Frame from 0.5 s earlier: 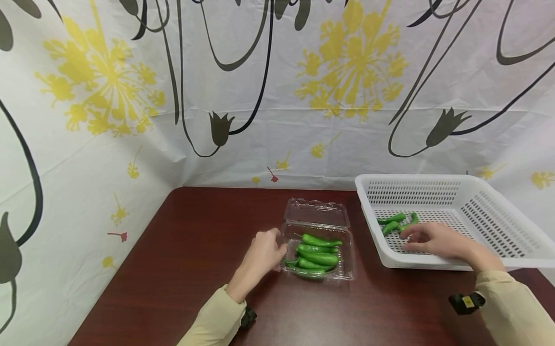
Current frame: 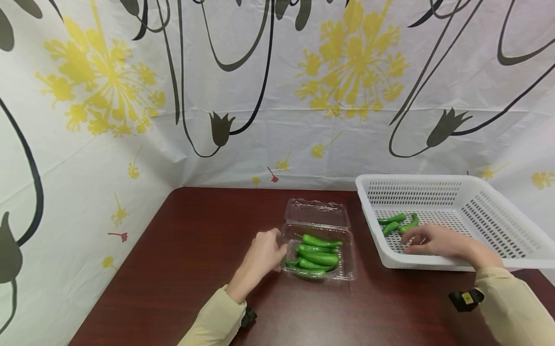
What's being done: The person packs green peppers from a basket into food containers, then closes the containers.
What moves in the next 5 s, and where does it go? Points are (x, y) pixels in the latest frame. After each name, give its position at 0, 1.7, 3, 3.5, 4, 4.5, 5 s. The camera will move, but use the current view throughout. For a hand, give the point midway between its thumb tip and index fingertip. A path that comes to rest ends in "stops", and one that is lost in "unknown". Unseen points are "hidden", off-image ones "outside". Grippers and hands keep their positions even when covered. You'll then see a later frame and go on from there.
long light green pepper: hidden hidden (406, 239) (408, 230) (407, 225) (404, 225) (399, 223)
right hand: (407, 249) (416, 260) (412, 243) (414, 234) (413, 229) (410, 227) (404, 228)

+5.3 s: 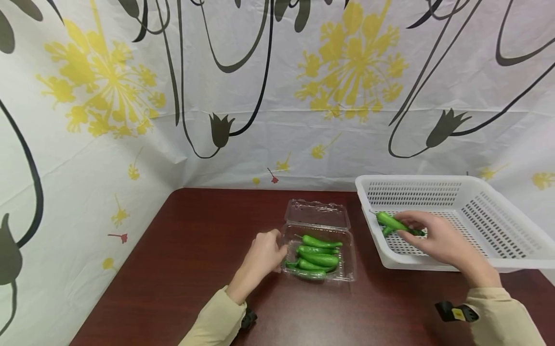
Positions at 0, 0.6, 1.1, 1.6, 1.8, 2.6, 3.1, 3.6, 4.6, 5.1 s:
long light green pepper: (395, 224) (385, 224) (378, 224) (371, 224) (369, 225) (358, 228) (353, 229) (345, 231) (328, 232) (324, 234)
right hand: (401, 229) (391, 229) (385, 229) (379, 228) (377, 229) (366, 231) (361, 232) (355, 235) (338, 236) (333, 237)

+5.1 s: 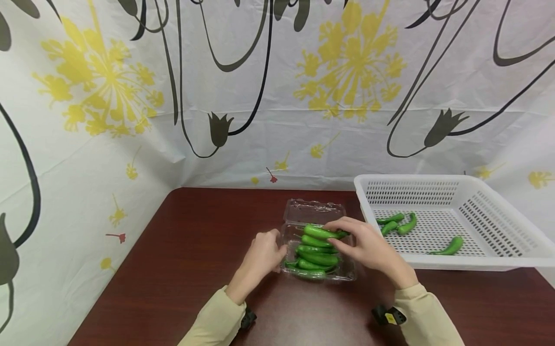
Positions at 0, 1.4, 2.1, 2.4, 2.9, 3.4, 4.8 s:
long light green pepper: (323, 234) (313, 243) (311, 246) stops
right hand: (332, 236) (320, 246) stops

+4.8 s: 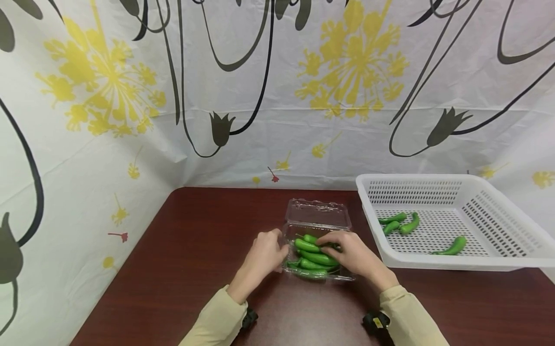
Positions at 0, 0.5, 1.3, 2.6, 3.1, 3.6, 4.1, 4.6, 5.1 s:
right hand: (324, 247) (329, 240) (334, 232) (356, 226) (361, 224) (369, 224) (374, 224) (381, 225) (386, 230)

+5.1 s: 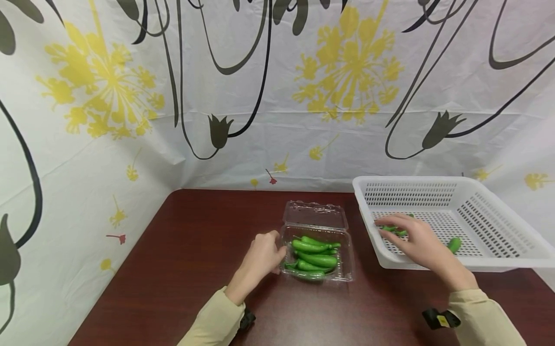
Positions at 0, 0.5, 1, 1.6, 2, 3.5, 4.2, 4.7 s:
right hand: (383, 231) (390, 232) (400, 233) (407, 234) (411, 234) (420, 244) (425, 249) (429, 251)

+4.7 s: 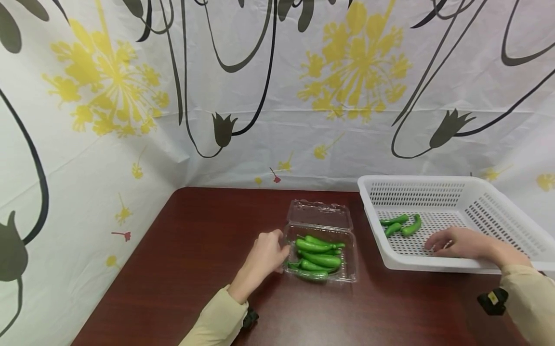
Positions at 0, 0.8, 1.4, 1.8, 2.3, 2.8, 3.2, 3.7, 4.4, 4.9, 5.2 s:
curved green pepper: hidden hidden hidden hidden hidden (450, 252) (449, 249) (446, 245) (434, 233) (429, 225) (426, 222)
right hand: (435, 253) (443, 254) (443, 255) (442, 257) (438, 253) (436, 241) (440, 234) (447, 227) (453, 222) stops

